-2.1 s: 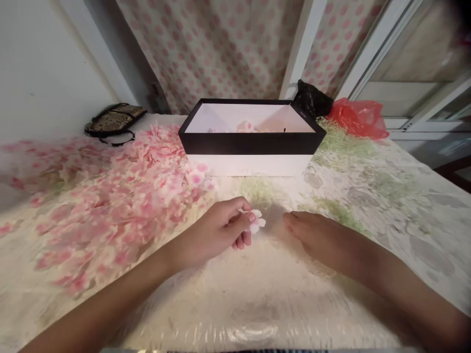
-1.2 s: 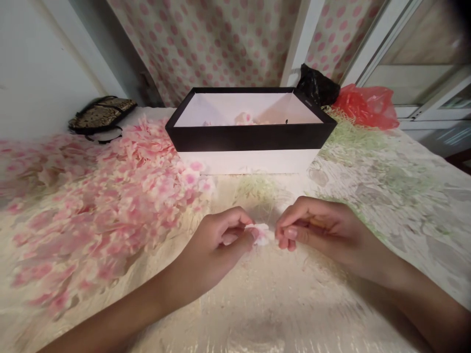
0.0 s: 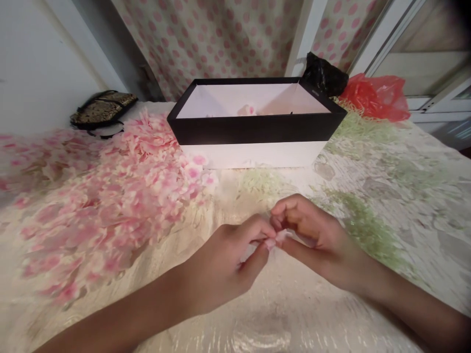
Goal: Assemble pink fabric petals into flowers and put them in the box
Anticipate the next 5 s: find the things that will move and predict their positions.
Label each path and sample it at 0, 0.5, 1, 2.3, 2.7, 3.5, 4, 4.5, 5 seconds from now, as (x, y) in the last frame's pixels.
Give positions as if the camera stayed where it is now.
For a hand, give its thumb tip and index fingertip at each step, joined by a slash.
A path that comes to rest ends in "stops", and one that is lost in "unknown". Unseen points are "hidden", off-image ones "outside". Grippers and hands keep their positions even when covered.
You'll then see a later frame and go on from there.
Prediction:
pink and white fabric petal: (278, 237) (275, 239) (275, 231) (276, 242) (275, 242) (273, 246) (276, 247) (280, 250) (279, 254)
pink and white fabric petal: (210, 180) (210, 185) (234, 192) (274, 241) hidden hidden hidden hidden hidden
curved pale green stem: hidden hidden hidden hidden hidden (240, 191) (249, 210) (248, 215) (250, 221)
left hand: (273, 248)/(277, 246) (201, 187)/(214, 184) (236, 191)/(232, 192) (265, 244)/(277, 246) (240, 207)/(250, 197) (243, 198)/(242, 192) (268, 236)/(265, 231) (271, 240)/(265, 237) (270, 242)/(266, 242)
right hand: (277, 235)/(275, 227) (278, 236)/(276, 241) (276, 231)/(269, 226) (284, 238)/(275, 241) (286, 237)/(273, 242) (283, 238)/(272, 246) (282, 236)/(275, 247) (286, 240)/(276, 250) (285, 242)/(279, 252)

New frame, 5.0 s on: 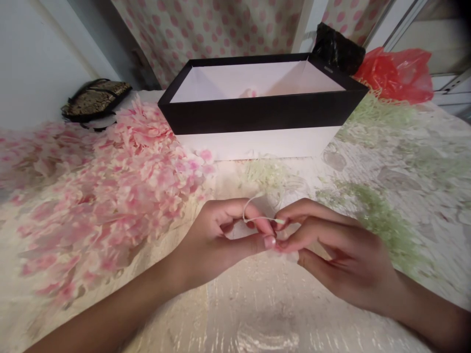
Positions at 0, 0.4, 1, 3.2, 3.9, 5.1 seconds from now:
curved pale green stem: (252, 218) (253, 226) (256, 221) (214, 184) (222, 196) (247, 222)
left hand: (276, 242)/(272, 242) (278, 248)/(271, 254) (281, 244)/(274, 219) (216, 171)/(222, 174) (232, 180)/(224, 200) (170, 170)/(172, 179)
right hand: (292, 241)/(286, 253) (296, 243)/(288, 261) (299, 245)/(293, 258) (331, 209)/(323, 205) (328, 193)/(325, 198) (325, 180)/(318, 189)

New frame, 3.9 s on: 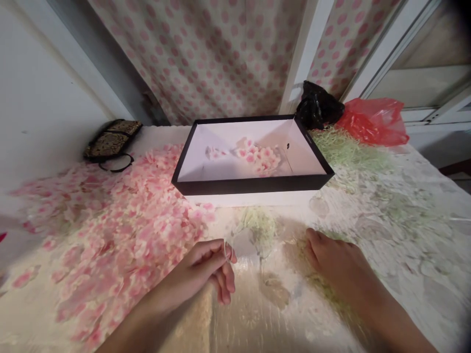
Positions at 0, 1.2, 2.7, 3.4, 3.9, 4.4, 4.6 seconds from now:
curved pale green stem: (227, 250) (247, 269) stops
pink and white fabric petal: hidden (207, 262) (207, 262) (207, 262) (207, 262) (207, 262) (233, 253)
left hand: (235, 249)/(228, 266) (183, 225)/(184, 229) (192, 237)/(196, 239) (79, 271)/(83, 260) (79, 250)/(81, 238) (207, 234)/(204, 244) (232, 257)/(222, 275)
right hand: (316, 243)/(314, 246) (311, 238)/(307, 242) (308, 242)/(304, 247) (306, 246)/(296, 244) (303, 241)/(297, 239) (304, 243)/(296, 238) (297, 256)/(292, 252)

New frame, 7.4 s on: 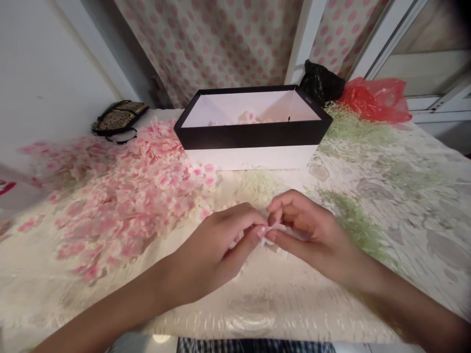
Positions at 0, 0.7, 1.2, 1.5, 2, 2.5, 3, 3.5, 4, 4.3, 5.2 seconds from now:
pink and white fabric petal: (274, 233) (275, 245) (270, 242) (268, 239) (269, 241) (288, 199) (299, 189) (281, 253) (281, 280) (280, 294) hidden
pink and white fabric petal: (237, 253) (241, 243) (264, 240) (263, 229) (266, 237) hidden hidden hidden hidden hidden hidden
left hand: (259, 228)/(261, 241) (236, 240)/(239, 257) (256, 234)/(267, 237) (256, 234)/(267, 221) (257, 239)/(269, 231) (265, 233)/(275, 229) (265, 225)/(275, 228) (257, 248)/(258, 264) (254, 269)/(257, 283) (250, 276)/(265, 289) (259, 258)/(279, 248)
right hand: (269, 232)/(268, 222) (271, 243)/(268, 243) (268, 240)/(269, 243) (269, 236)/(268, 239) (272, 239)/(273, 241) (294, 200)/(281, 196) (295, 191)/(292, 185) (275, 241)/(275, 249) (268, 260)/(270, 274) (269, 266)/(271, 281) unknown

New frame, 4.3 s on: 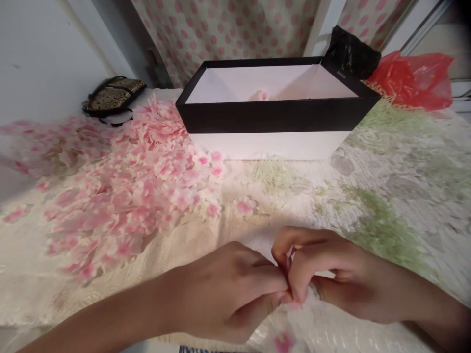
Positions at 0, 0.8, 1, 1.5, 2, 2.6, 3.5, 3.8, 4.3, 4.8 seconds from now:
pink and white fabric petal: (245, 207) (245, 207) (245, 207) (245, 208) (245, 209) (260, 208) (273, 223) (273, 233) (304, 226) (306, 219)
left hand: (271, 289)/(290, 306) (279, 264)/(303, 253) (280, 266)/(302, 263) (251, 220)/(269, 217) (244, 205)/(248, 199) (261, 209)/(260, 203) (272, 228)/(269, 224) (271, 240)/(281, 234) (228, 198)/(222, 214) unknown

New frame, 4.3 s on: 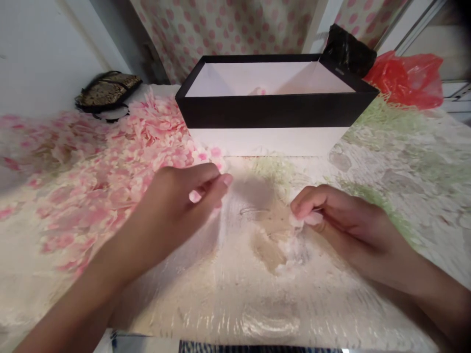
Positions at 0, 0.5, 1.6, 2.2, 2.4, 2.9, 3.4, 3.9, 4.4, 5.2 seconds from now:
pink and white fabric petal: (305, 218) (307, 212) (282, 247) (289, 241) (315, 196) (312, 203) (320, 204) (306, 208) (309, 220) (308, 260)
pink and white fabric petal: hidden hidden (273, 234) (286, 241) hidden hidden hidden hidden hidden hidden
right hand: (304, 216)/(300, 223) (314, 210)/(302, 212) (283, 250)/(286, 254) (288, 232)/(283, 222) (310, 199)/(305, 199) (309, 200)/(306, 202) (311, 207)/(311, 208) (301, 209)/(300, 214) (304, 222)/(301, 222) (308, 245)/(302, 263)

